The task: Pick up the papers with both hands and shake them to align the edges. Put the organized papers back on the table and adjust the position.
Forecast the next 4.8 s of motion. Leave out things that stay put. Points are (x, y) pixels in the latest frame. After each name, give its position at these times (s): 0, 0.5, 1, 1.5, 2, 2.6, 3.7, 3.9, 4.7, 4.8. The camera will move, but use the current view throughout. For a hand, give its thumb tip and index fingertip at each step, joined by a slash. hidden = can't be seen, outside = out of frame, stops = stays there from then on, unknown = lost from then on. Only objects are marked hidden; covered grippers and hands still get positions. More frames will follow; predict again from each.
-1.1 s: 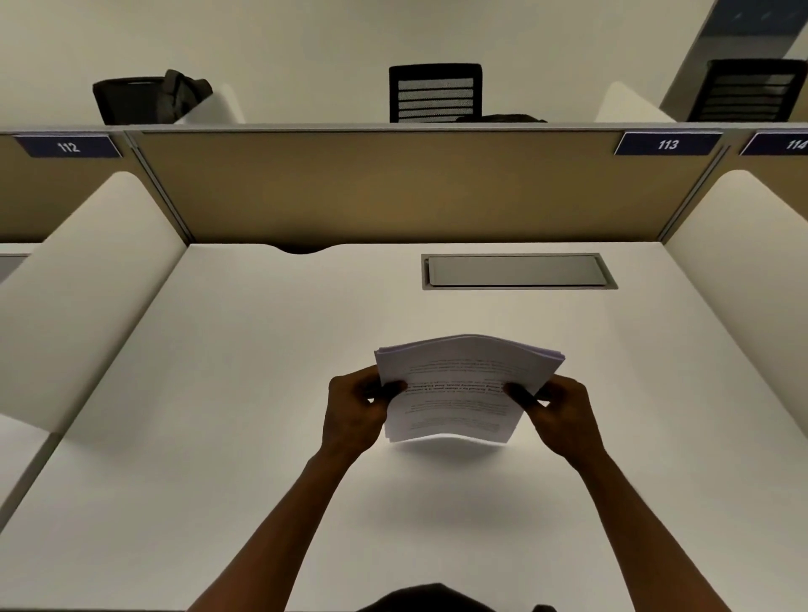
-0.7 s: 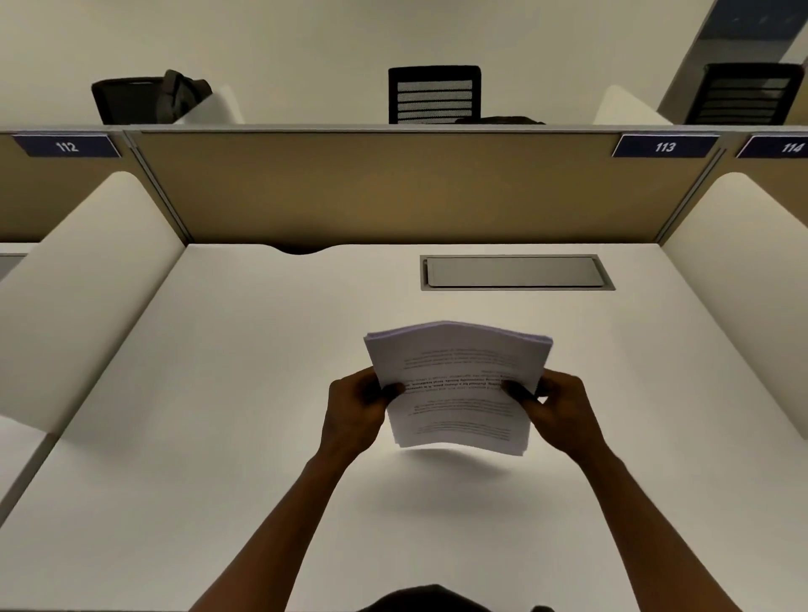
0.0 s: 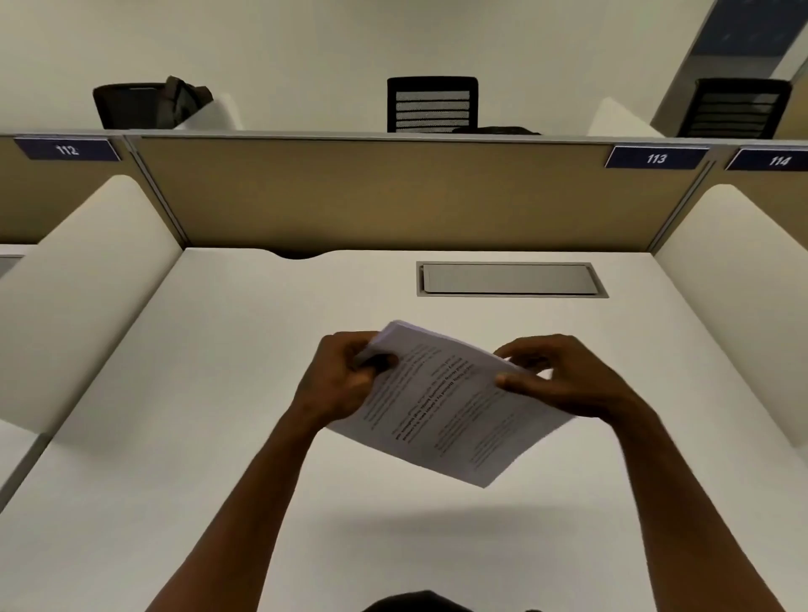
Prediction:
stack of printed white papers: (447, 404) (438, 394) (435, 415) (434, 407) (456, 394) (447, 382) (413, 409) (409, 405) (371, 301) (372, 301)
left hand: (391, 357)/(400, 361) (362, 380)/(368, 374) (360, 411)/(366, 403) (361, 407)/(365, 394) (416, 335)/(421, 302) (386, 345)/(392, 336) (368, 372)/(350, 373) (365, 379)/(354, 370) (340, 269)/(332, 272) (341, 269)/(340, 277)
right hand: (500, 378)/(492, 362) (506, 398)/(509, 378) (495, 424)/(501, 411) (497, 411)/(503, 405) (489, 350)/(486, 344) (532, 329)/(487, 341) (466, 389)/(460, 387) (461, 385)/(458, 384) (411, 285)/(410, 291) (411, 288)/(411, 294)

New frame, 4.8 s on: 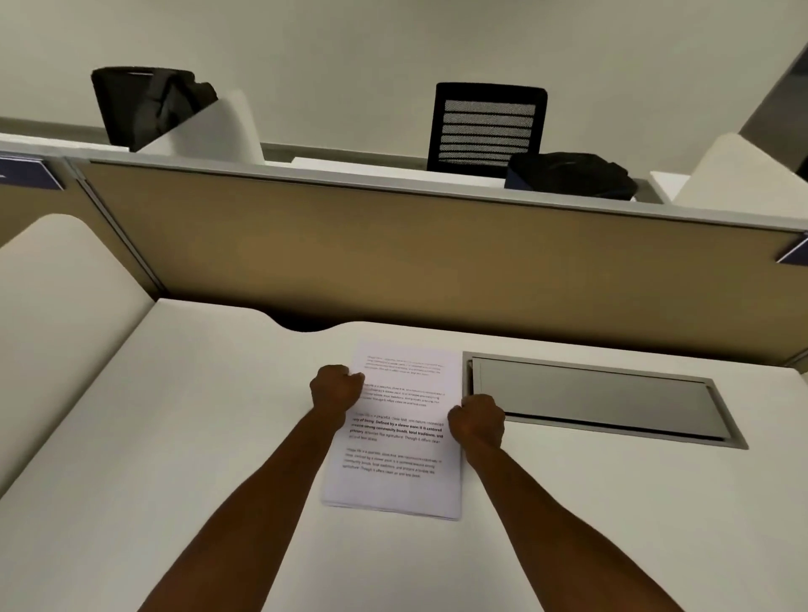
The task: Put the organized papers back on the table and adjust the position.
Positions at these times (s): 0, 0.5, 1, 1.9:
left hand: (359, 372)/(357, 379) (369, 378)/(345, 371) (359, 389)/(334, 371) (364, 422)/(344, 398)
right hand: (458, 411)/(457, 418) (456, 407)/(458, 405) (454, 410)/(457, 413) (452, 443)/(464, 417)

